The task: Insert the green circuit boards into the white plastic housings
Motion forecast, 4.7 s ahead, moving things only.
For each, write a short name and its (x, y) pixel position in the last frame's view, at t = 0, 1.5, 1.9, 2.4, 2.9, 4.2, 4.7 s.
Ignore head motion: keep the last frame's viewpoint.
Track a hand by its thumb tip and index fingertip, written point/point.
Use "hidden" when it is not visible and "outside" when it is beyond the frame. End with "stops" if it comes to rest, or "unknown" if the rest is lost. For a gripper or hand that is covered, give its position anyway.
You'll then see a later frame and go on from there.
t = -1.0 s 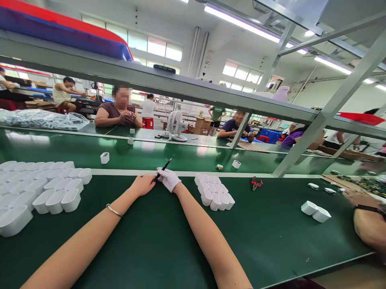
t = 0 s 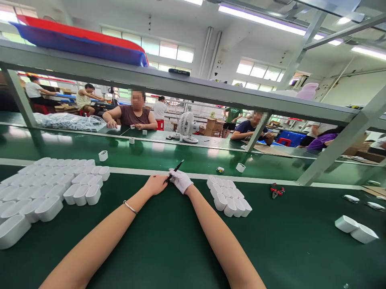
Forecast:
black tweezers: (175, 170) (179, 172) hidden hidden hidden (197, 189) (197, 189)
green circuit board with white cap: (220, 170) (220, 170) (220, 170) (220, 170) (220, 170) (220, 170) (200, 174)
left hand: (167, 182)/(166, 180) (167, 177)/(165, 179) (165, 178)/(165, 178) (165, 178)/(166, 178) (166, 178)/(167, 177) (159, 177)/(161, 177) (168, 179)/(172, 166)
right hand: (171, 170)/(170, 170) (177, 167)/(175, 164) (182, 174)/(184, 174) (178, 172)/(182, 163) (175, 164)/(178, 164) (196, 173)/(202, 170) (168, 175)/(166, 171)

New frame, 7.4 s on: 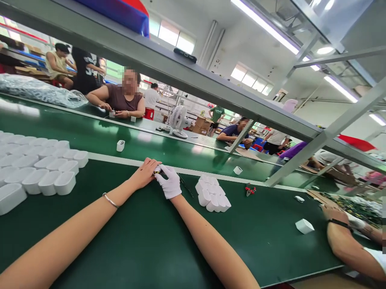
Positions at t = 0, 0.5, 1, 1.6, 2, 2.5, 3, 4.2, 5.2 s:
white plastic housing: (155, 169) (153, 171) (153, 169) (153, 168) (153, 169) (154, 169) (154, 169) (163, 168) (160, 171)
left hand: (152, 173)/(161, 163) (151, 170)/(160, 164) (153, 167)/(158, 165) (151, 165)/(157, 163) (154, 164)/(158, 163) (152, 165)/(159, 164) (154, 164)/(159, 164) (163, 170)/(163, 165) (163, 174)/(164, 168)
right hand: (156, 172)/(156, 164) (156, 172)/(155, 163) (154, 173)/(158, 162) (154, 174)/(158, 165) (154, 173)/(158, 164) (156, 171)/(157, 164) (156, 172)/(156, 165) (163, 168)/(162, 164) (164, 163)/(163, 173)

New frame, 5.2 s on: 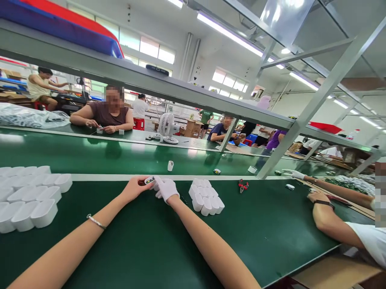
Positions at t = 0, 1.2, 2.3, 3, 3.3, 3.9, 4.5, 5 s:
black tweezers: hidden (158, 181) (153, 182) (154, 183) (156, 182) (149, 181) (147, 182) (146, 183)
green circuit board with white cap: (149, 180) (143, 183) (145, 185) (146, 185) (146, 185) (144, 184) stops
white plastic housing: (150, 182) (143, 186) (145, 187) (146, 187) (146, 188) (144, 186) stops
left hand: (152, 185)/(153, 179) (152, 189)/(151, 185) (153, 191)/(152, 188) stops
right hand: (152, 174)/(153, 184) (163, 178)/(163, 181) (161, 178)/(162, 182) (160, 178)/(162, 183) (163, 177)/(164, 182) (160, 178)/(161, 183) stops

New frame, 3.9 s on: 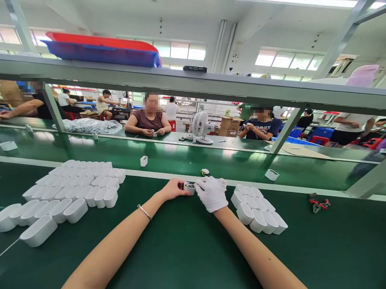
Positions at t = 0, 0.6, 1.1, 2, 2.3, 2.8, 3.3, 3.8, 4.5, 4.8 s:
black tweezers: (196, 184) (195, 184) (196, 184) hidden hidden (212, 197) stops
green circuit board with white cap: (189, 185) (189, 186) (187, 187) (143, 155) (93, 156) stops
white plastic housing: (189, 188) (189, 189) (187, 190) (143, 157) (93, 157) stops
green circuit board with white cap: (205, 172) (205, 172) (205, 172) (205, 172) (158, 164) (153, 197) (156, 200) (161, 208) (170, 211) (170, 210)
white plastic housing: hidden hidden hidden hidden hidden hidden hidden (155, 185) (163, 192) (163, 192)
left hand: (192, 194)/(189, 189) (192, 194)/(188, 190) (191, 195)/(188, 189) (157, 162)/(152, 158) (173, 167)/(168, 160) (173, 192)/(168, 179) (137, 175)/(137, 172) (159, 190)/(155, 178) (163, 197)/(166, 183) (163, 199)/(167, 181)
right hand: (198, 180)/(199, 186) (197, 180)/(199, 186) (197, 181)/(198, 186) (198, 191)/(195, 192) (190, 192)/(183, 191) (178, 197)/(179, 186) (180, 199)/(171, 190) (178, 201)/(175, 186) (177, 215)/(176, 194) (182, 210)/(177, 198)

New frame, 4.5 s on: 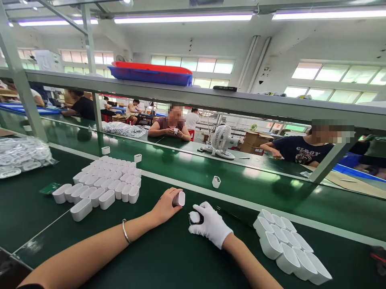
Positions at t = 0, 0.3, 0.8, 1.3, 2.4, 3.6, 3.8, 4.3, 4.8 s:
black tweezers: (232, 216) (232, 216) (232, 216) (232, 216) (232, 216) (220, 208) (220, 205) (202, 206) (199, 204)
green circuit board with white cap: (194, 217) (194, 216) (192, 205) (192, 206) (192, 215) (186, 205) (192, 204) (201, 208) (188, 205)
white plastic housing: (179, 199) (180, 200) (184, 204) (185, 205) (192, 217) (186, 206) stops
left hand: (179, 205)/(183, 191) (179, 206)/(185, 190) (181, 209)/(189, 194) (181, 208)/(190, 195) (192, 224)/(199, 206) (187, 212)/(187, 203) stops
right hand: (192, 226)/(192, 204) (198, 222)/(193, 209) (194, 213)/(192, 204) (194, 213)/(190, 203) (190, 211)/(189, 208) (223, 207)/(222, 207) (228, 211)/(224, 212) (202, 206)/(200, 206) (202, 204)/(200, 204)

